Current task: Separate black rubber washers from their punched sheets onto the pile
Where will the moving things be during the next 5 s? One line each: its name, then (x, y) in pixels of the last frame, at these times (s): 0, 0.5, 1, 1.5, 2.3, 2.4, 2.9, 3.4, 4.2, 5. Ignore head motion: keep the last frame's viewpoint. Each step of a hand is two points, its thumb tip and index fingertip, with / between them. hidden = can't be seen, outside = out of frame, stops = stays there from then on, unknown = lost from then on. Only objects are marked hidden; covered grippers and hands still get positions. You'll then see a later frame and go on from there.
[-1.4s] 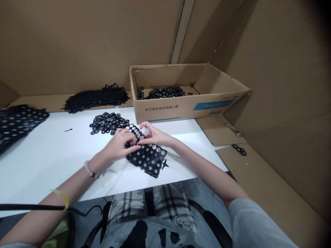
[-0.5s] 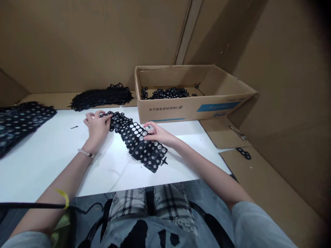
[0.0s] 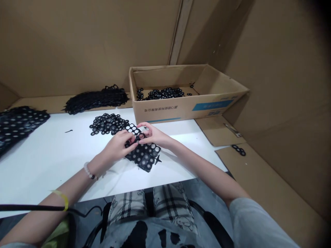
black punched rubber sheet: (142, 150) (140, 151) (139, 150) (137, 147) (135, 148) (136, 150) (134, 145) (135, 143) (135, 145) (137, 147)
left hand: (138, 144)/(133, 145) (138, 145)/(132, 145) (133, 136)/(132, 144) (107, 119)/(109, 117) (137, 146)/(136, 142) (137, 145)/(136, 142) (129, 131)/(131, 139) (94, 113)/(101, 112) (135, 142)/(127, 145) (134, 138)/(131, 148)

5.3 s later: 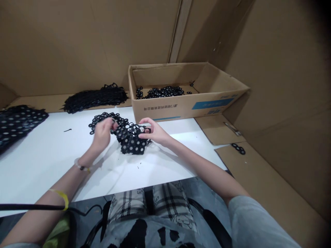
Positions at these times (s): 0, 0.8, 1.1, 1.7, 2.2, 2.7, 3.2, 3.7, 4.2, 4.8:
black punched rubber sheet: (133, 141) (138, 143) (134, 145) (131, 138) (135, 141) (135, 145) (135, 146) (134, 145) (137, 139) (145, 124)
left hand: (111, 119)/(114, 129) (136, 140)/(130, 143) (136, 140)/(125, 145) (101, 116)/(105, 124) (130, 133)/(130, 134) (136, 139)/(129, 144) (133, 140)/(130, 147) (131, 137)/(128, 143) (105, 118)/(106, 114) (115, 125)/(114, 113)
right hand: (138, 137)/(139, 124) (136, 135)/(135, 121) (135, 141)/(130, 122) (138, 134)/(136, 122) (137, 133)/(139, 124) (136, 137)/(134, 127) (138, 142)/(134, 130) (139, 140)/(134, 130) (154, 127)/(149, 119) (162, 102)/(158, 93)

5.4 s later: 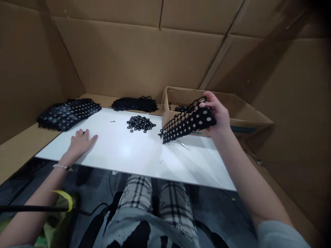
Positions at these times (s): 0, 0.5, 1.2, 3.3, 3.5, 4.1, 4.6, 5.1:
black punched rubber sheet: (188, 123) (193, 116) (153, 144) (151, 153) stops
small black rubber washer: (84, 133) (161, 130) stops
left hand: (97, 136)/(89, 130) (140, 125)/(129, 117) (143, 133)/(141, 140) (145, 123)/(140, 106) unknown
right hand: (205, 103)/(204, 95) (206, 95)/(201, 87) (191, 123)/(182, 113) unknown

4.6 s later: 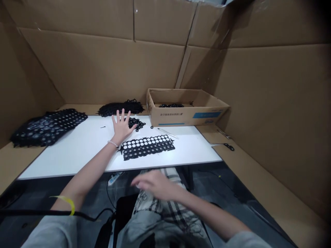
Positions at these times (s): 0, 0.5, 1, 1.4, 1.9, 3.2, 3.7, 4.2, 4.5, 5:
black punched rubber sheet: (147, 147) (147, 147) (147, 147) (151, 143) (141, 142) (140, 142) (139, 141) (141, 139) stops
left hand: (137, 124)/(130, 111) (140, 121)/(142, 117) (152, 126)/(151, 128) (155, 142)/(152, 140) (151, 136)/(146, 132) (150, 140)/(149, 141) (152, 135)/(149, 137) (152, 129)/(148, 132) (153, 130)/(149, 132) (153, 130)/(150, 130)
right hand: (136, 181)/(130, 182) (149, 148)/(144, 131) (156, 136)/(151, 130) (168, 132)/(163, 129) (166, 127)/(159, 121) (157, 133)/(157, 133) (159, 124)/(158, 125) (157, 129)/(157, 130) (158, 127)/(158, 128) (159, 128)/(159, 128)

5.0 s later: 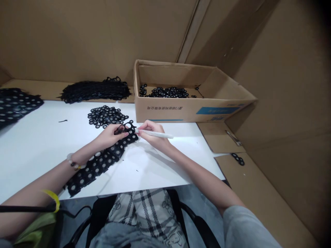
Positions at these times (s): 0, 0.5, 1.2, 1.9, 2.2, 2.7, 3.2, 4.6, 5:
black punched rubber sheet: (104, 159) (103, 161) (102, 160) (101, 157) (101, 159) (103, 158) (105, 155) (106, 154) (109, 151)
white pen-shaped tool: (155, 134) (151, 139) (150, 140) (152, 132) (152, 135) (151, 138) (157, 129) (151, 135) (162, 128)
left hand: (131, 133)/(130, 130) (130, 134)/(132, 133) (132, 132)/(130, 131) (128, 139)/(123, 137) (130, 134)/(125, 135) (130, 133)/(126, 135) (128, 135)/(124, 135) (130, 136)/(128, 134) (129, 137)/(124, 136)
right hand: (139, 132)/(140, 132) (137, 134)/(138, 135) (137, 132)/(138, 135) (135, 132)/(138, 133) (136, 132)/(138, 133) (136, 132)/(138, 134) (138, 128)/(143, 130) (136, 131)/(138, 134) (145, 122)/(147, 125)

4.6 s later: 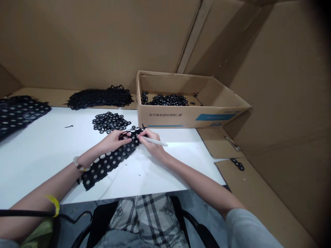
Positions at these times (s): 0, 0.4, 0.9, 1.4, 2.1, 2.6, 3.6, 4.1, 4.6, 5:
black punched rubber sheet: (111, 158) (113, 156) (112, 156) (113, 157) (113, 158) (115, 155) (115, 157) (119, 140) (130, 145) (128, 141)
white pen-shaped tool: (153, 141) (164, 133) (153, 141) (152, 142) (152, 143) (153, 143) (166, 131) (167, 131) (173, 128) (158, 156)
left hand: (133, 141)/(131, 139) (132, 142)/(127, 141) (132, 144)/(128, 142) (133, 143)/(128, 142) (131, 145)/(127, 143) (133, 141)/(130, 139) (128, 149)/(127, 147) (125, 145)/(129, 138) (133, 144)/(133, 142) (129, 136)/(135, 128)
right hand: (139, 136)/(141, 139) (147, 128)/(149, 131) (137, 140)/(140, 141) (137, 140)/(138, 142) (136, 141)/(138, 142) (137, 139)/(139, 141) (151, 129)/(146, 129) (153, 132)/(151, 132) (164, 129)/(155, 130) unknown

